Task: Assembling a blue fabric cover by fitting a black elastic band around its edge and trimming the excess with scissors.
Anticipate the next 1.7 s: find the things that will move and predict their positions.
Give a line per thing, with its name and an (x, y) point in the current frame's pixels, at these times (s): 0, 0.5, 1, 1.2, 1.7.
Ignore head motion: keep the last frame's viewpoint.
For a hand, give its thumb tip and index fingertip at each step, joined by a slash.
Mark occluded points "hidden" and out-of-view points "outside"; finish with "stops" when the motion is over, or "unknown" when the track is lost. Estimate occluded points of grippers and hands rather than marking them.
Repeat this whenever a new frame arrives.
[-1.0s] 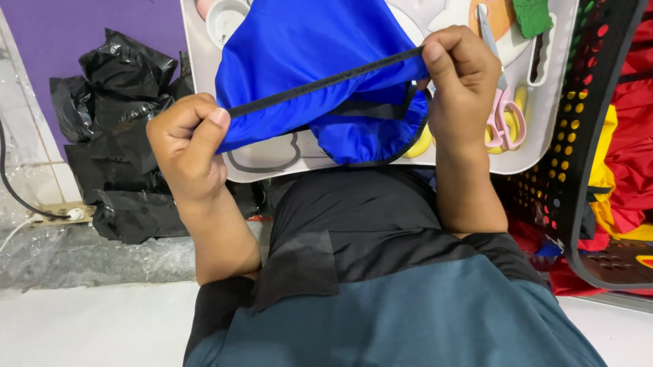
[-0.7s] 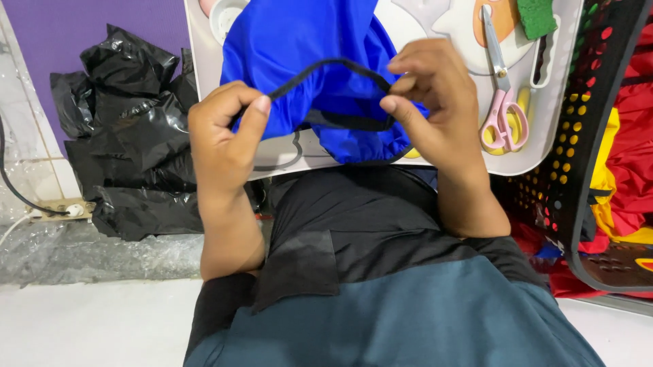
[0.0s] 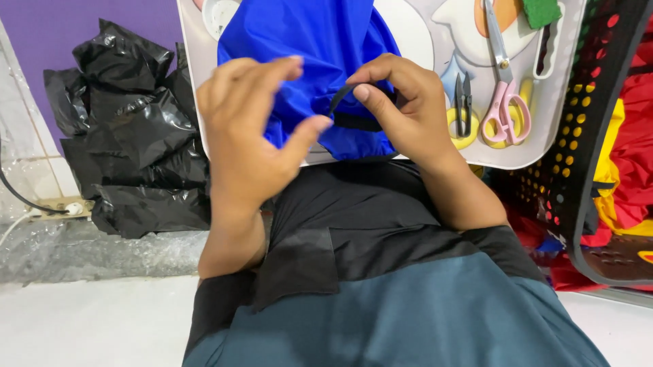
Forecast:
blue fabric cover with black elastic edge: (309, 73) (318, 79) (319, 78) (319, 76) (326, 75)
left hand: (333, 118)/(301, 64) (334, 112)/(344, 112) (327, 115)/(339, 123) (325, 106)/(352, 93) (350, 121)/(355, 111)
right hand: (356, 85)/(352, 85) (377, 73)/(374, 86) (360, 88)/(369, 81) (355, 86)/(366, 82) (359, 95)/(358, 99)

